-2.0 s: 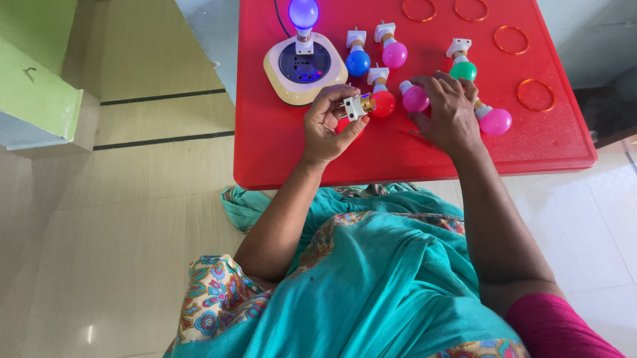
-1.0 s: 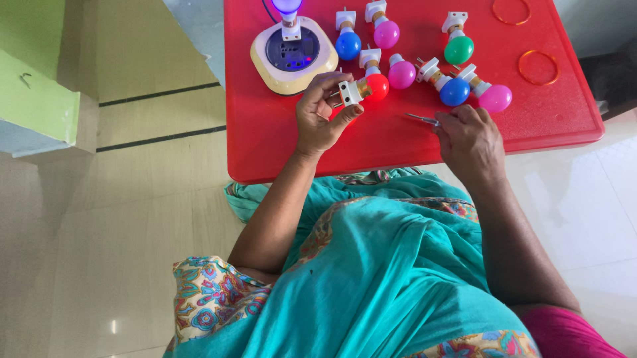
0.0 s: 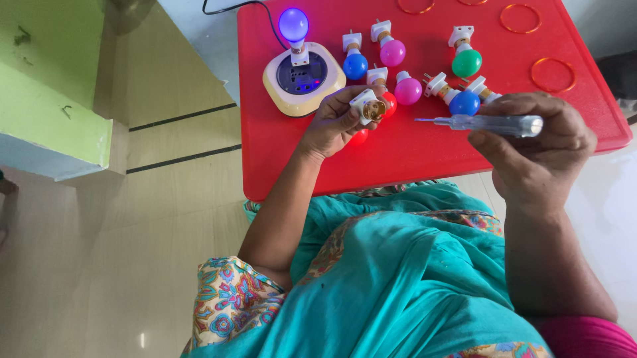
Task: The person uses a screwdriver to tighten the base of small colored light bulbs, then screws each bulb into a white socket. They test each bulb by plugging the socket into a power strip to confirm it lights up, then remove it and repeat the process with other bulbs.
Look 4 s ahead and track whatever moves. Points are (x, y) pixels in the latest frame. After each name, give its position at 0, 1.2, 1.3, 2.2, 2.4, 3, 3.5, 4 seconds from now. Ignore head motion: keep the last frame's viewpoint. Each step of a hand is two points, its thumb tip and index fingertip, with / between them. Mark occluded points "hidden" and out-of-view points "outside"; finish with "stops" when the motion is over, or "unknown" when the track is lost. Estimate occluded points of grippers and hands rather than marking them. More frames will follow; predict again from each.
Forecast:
white plug-in bulb socket: (368, 107) (451, 141) (448, 141) (449, 157) (446, 157) (444, 158) (441, 159) (439, 155)
clear-handled tester screwdriver: (483, 123) outside (628, 183) (549, 203) (553, 204) (537, 201) (531, 201) (517, 202)
left hand: (355, 111)/(375, 90) (441, 140)/(463, 125) (440, 141)/(459, 123) (432, 150)/(455, 141) (429, 150)/(452, 142) (426, 150)/(450, 142) (424, 151)/(449, 143) (423, 149)/(443, 139)
right hand: (482, 134)/(514, 112) (522, 161)/(557, 155) (520, 163)/(552, 158) (511, 184)/(541, 183) (511, 185)/(546, 185) (512, 185)/(542, 185) (516, 185)/(546, 184) (512, 183)/(539, 185)

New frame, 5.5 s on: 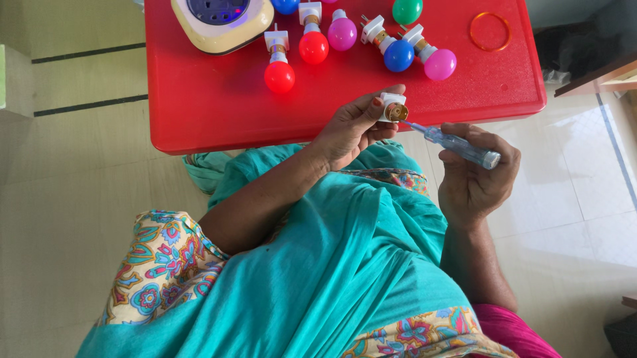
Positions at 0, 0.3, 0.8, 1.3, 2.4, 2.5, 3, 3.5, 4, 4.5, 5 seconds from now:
clear-handled tester screwdriver: (454, 143) (451, 144) (445, 150) (433, 156) (445, 166) (456, 171) (434, 146) (432, 144) (546, 142) (470, 143) (452, 148)
left hand: (377, 101)/(398, 90) (377, 103)/(398, 90) (377, 104)/(398, 90) (377, 105)/(398, 89) (378, 104)/(398, 93) (374, 102)/(394, 92) (375, 103)/(396, 94) (375, 104)/(396, 94) (388, 130)/(383, 81) (391, 135)/(388, 99) (395, 138)/(392, 104)
right hand: (445, 142)/(474, 142) (439, 145)/(474, 142) (424, 156)/(471, 147) (407, 166)/(454, 154) (420, 175)/(470, 164) (428, 180)/(482, 170) (414, 149)/(453, 145) (416, 143)/(450, 142) (565, 153)/(592, 141) (471, 150)/(504, 147) (444, 154)/(478, 146)

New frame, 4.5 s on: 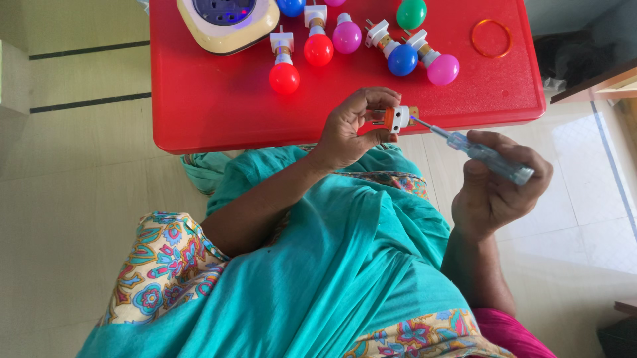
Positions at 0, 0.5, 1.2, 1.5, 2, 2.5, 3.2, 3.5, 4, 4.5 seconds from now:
white plug-in bulb socket: (399, 118) (401, 122) (403, 127) (402, 127) (399, 119) (400, 120) (391, 109) (393, 107) (396, 114) (395, 113)
clear-handled tester screwdriver: (476, 150) (458, 155) (452, 154) (450, 151) (455, 154) (453, 155) (487, 157) (476, 162) (441, 166) (464, 171)
left hand: (396, 139)/(394, 104) (399, 143)/(398, 109) (402, 147)/(401, 114) (403, 146)/(406, 114) (400, 138)/(400, 108) (401, 139)/(399, 109) (385, 112)/(383, 90) (372, 106)/(392, 107) (380, 115)/(398, 99) (379, 116)/(391, 93)
right hand: (476, 157)/(509, 155) (449, 161)/(484, 154) (437, 156)/(473, 151) (436, 151)/(472, 147) (444, 159)/(480, 152) (435, 159)/(478, 150) (479, 162)/(526, 159) (466, 168)/(512, 164) (418, 174)/(465, 168) (445, 179)/(494, 174)

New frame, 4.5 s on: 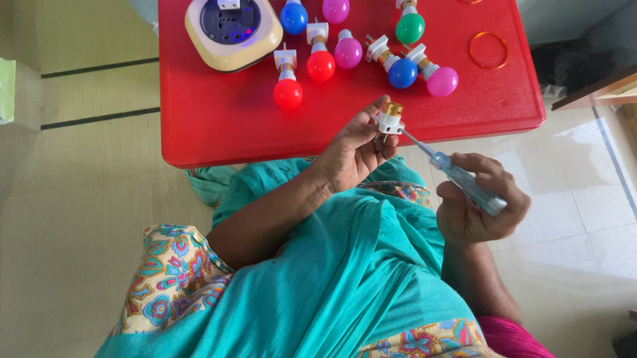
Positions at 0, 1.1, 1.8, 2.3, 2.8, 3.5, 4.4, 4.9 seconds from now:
white plug-in bulb socket: (390, 119) (386, 135) (381, 113) (374, 102) (379, 106) (384, 112) stops
clear-handled tester screwdriver: (458, 174) (454, 69) (453, 84) stops
pink light bulb: (347, 52) (347, 52) (346, 58) (414, 93) (417, 109) (418, 112) (415, 115) (416, 117)
left hand: (374, 123)/(385, 100) (379, 152)/(383, 122) (366, 121)/(373, 99) (362, 112)/(369, 81) (368, 118)/(373, 86) (377, 129)/(377, 96) stops
right hand: (441, 182)/(488, 176) (473, 72)/(478, 71) (353, 81)/(347, 42) (438, 104)/(438, 69) (415, 133)/(434, 92) (412, 132)/(433, 100) (417, 131)/(430, 105) (419, 135)/(431, 102)

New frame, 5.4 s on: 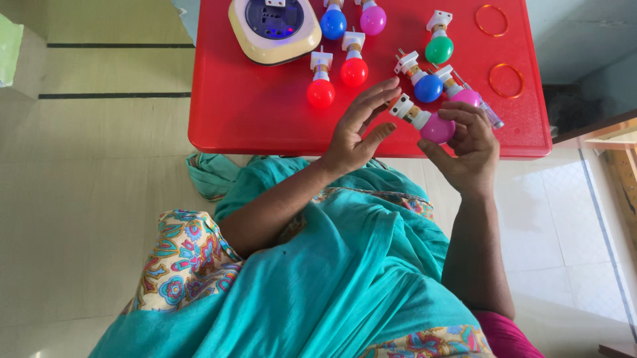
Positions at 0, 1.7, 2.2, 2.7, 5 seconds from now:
white plug-in bulb socket: (404, 108) (400, 76) stops
pink light bulb: (436, 126) (404, 106) stops
left hand: (394, 128)/(394, 92) (312, 60)/outside (310, 63)/outside (315, 61)/outside (314, 64)/outside
right hand: (421, 143)/(443, 111) outside (311, 14)/(332, 10) (322, 5)/(338, 0) unknown

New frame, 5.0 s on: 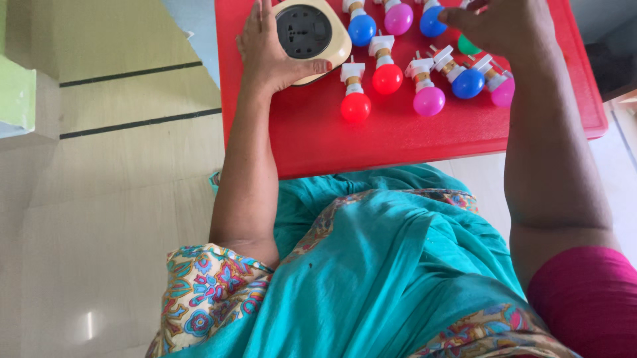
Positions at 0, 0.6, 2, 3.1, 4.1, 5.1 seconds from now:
blue bulb with white socket: (459, 76) (459, 76) (459, 76) (459, 76) (447, 77) outside

